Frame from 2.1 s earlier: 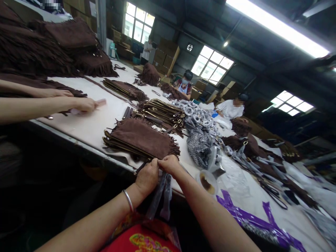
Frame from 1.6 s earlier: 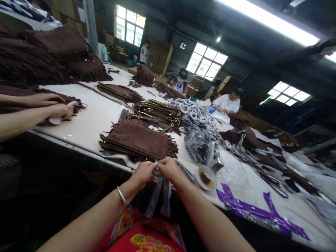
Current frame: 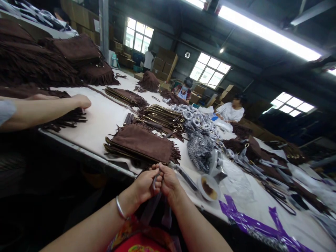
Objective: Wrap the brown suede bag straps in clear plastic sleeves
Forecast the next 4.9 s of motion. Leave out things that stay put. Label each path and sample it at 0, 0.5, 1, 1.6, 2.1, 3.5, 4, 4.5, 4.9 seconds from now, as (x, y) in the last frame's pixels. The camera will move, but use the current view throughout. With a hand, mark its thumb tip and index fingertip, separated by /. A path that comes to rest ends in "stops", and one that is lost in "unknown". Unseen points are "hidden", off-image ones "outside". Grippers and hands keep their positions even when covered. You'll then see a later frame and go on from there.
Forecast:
clear plastic sleeve: (156, 178) (173, 171) (174, 176) (179, 171) (179, 171) hidden hidden hidden hidden
clear plastic sleeve: hidden hidden hidden hidden hidden hidden (231, 187) (231, 191) (184, 176)
left hand: (160, 169)/(160, 174) (148, 173)/(147, 177) (147, 174)/(145, 177) (159, 169)/(157, 173) (159, 167)/(157, 171) unknown
right hand: (159, 164)/(157, 167) (170, 161)/(172, 163) (176, 170)/(176, 168) (154, 182)/(153, 184) (161, 177)/(162, 174) (231, 186)/(230, 187) (233, 187)/(231, 189) (234, 189)/(235, 193) (189, 176)/(190, 180)

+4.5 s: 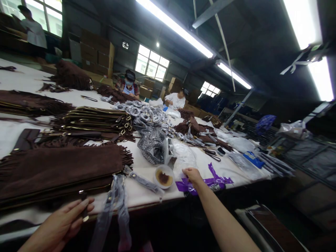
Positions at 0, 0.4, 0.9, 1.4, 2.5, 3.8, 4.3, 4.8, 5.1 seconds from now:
clear plastic sleeve: (182, 172) (124, 190) (82, 220) (93, 235) (82, 245) (73, 243) (68, 232) (70, 226) (71, 224)
right hand: (183, 169)/(184, 172) (130, 188)/(134, 190) (93, 202)/(96, 213) (91, 220)/(97, 224) (83, 229)/(96, 229) (89, 213)/(90, 212) (82, 214)/(82, 223) (75, 206)/(85, 211) (81, 199)/(83, 208)

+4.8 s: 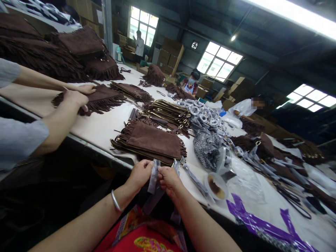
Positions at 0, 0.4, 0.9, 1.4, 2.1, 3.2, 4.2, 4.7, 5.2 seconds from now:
clear plastic sleeve: (154, 176) (154, 175) (150, 173) (151, 173) (146, 171) (150, 168) (149, 176) stops
small piece of clear tape: hidden hidden hidden hidden hidden hidden hidden (232, 166) (231, 175)
left hand: (154, 163)/(155, 167) (161, 167)/(159, 175) (159, 168)/(158, 172) (160, 163)/(158, 167) (152, 160)/(153, 167) (153, 169)/(154, 172) (158, 165)/(155, 171) stops
right hand: (157, 166)/(160, 172) (159, 163)/(160, 170) (158, 163)/(155, 162) (158, 158)/(159, 161) (156, 164)/(155, 165) (154, 166)/(155, 168) (221, 156)/(218, 153) (236, 160)/(234, 164) (235, 179)/(233, 181)

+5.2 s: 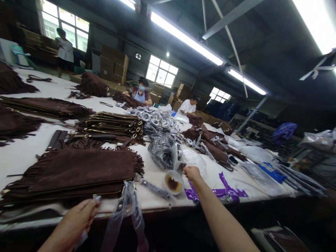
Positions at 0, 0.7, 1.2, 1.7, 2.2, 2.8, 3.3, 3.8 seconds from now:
clear plastic sleeve: (89, 217) (88, 210) (85, 212) (94, 207) (84, 227) (90, 211) (81, 222) hidden
small piece of clear tape: (183, 169) (87, 204) hidden hidden hidden hidden hidden hidden
left hand: (100, 199)/(101, 206) (91, 207)/(93, 213) (89, 214)/(88, 217) unknown
right hand: (186, 171)/(185, 173) (92, 203)/(92, 211) (88, 205)/(97, 207) (100, 208)/(95, 208) (100, 209)/(97, 213) (90, 203)/(94, 210) (87, 199)/(85, 205) (81, 210)/(88, 219)

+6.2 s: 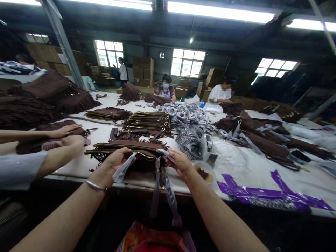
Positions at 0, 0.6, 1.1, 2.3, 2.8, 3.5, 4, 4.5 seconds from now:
brown fringed suede bag: (134, 152) (131, 152) (129, 150) (119, 150) (154, 106) hidden hidden hidden
brown fringed suede bag: hidden hidden hidden hidden (142, 145) (142, 145) (120, 152) (102, 148)
clear plastic sleeve: (158, 176) (157, 168) (150, 161) hidden hidden hidden hidden hidden
clear plastic sleeve: (124, 168) (122, 171) (110, 169) hidden (151, 118) hidden hidden hidden
left hand: (132, 152)/(133, 149) (131, 155)/(132, 152) (120, 153)/(122, 148) (116, 151)/(118, 145) (152, 96)/(156, 98) (138, 165)/(139, 163) (109, 179)/(109, 174) (104, 173)/(110, 166)
right hand: (169, 153)/(167, 152) (157, 173)/(152, 169) (165, 166)/(165, 160) (170, 181)/(168, 179) unknown

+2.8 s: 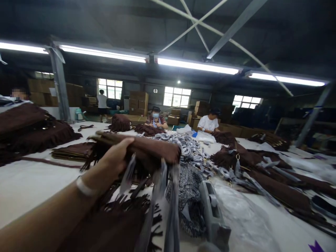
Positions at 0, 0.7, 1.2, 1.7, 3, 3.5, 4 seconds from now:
brown fringed suede bag: (113, 228) (113, 228) outside outside (98, 243) (98, 251) (84, 247)
left hand: (133, 142)/(138, 144) outside outside outside outside outside unknown

